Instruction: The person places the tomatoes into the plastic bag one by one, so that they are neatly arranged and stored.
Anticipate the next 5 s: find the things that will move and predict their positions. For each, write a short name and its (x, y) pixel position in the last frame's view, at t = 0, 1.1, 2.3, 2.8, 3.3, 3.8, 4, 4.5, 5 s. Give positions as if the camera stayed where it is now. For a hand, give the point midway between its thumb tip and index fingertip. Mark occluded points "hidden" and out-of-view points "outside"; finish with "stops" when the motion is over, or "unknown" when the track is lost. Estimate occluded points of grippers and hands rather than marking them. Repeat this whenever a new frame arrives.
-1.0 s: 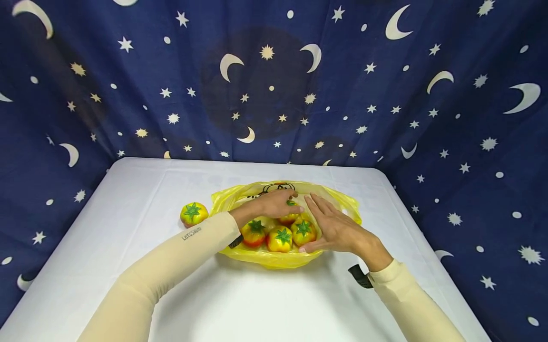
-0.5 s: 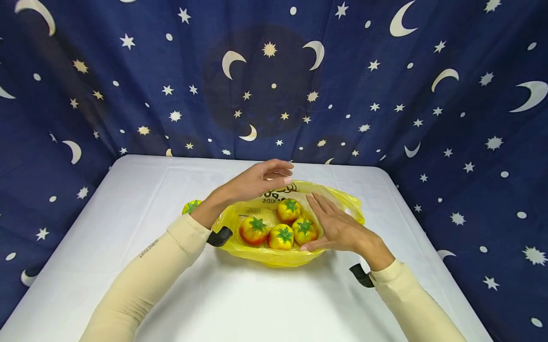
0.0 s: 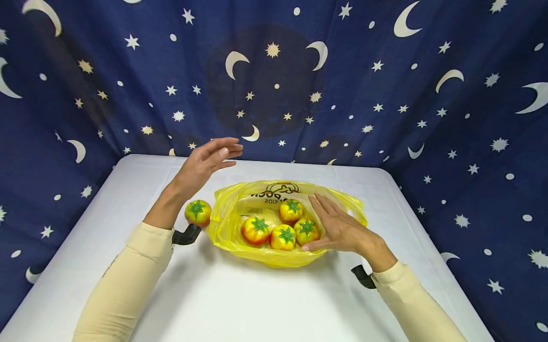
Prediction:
yellow-red tomato with green top: (198, 213) (198, 213) (199, 211) (196, 194) (211, 172) (253, 177) (266, 187) (280, 198) (278, 205)
left hand: (242, 146) (207, 190) (218, 204) (215, 186) (231, 164) (276, 172) (289, 182) (304, 196) (301, 204)

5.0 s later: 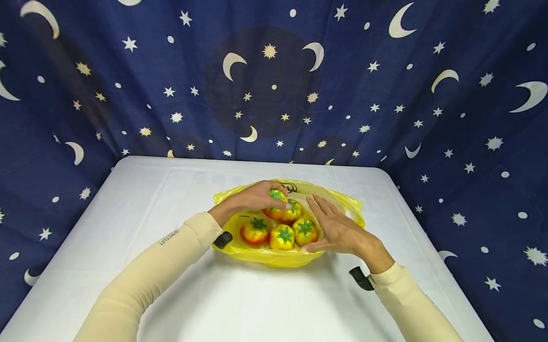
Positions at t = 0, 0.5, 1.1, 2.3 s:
yellow-red tomato with green top: (276, 204) (266, 200) (256, 202) (257, 205)
left hand: (299, 203) (286, 198) (277, 201) (277, 204)

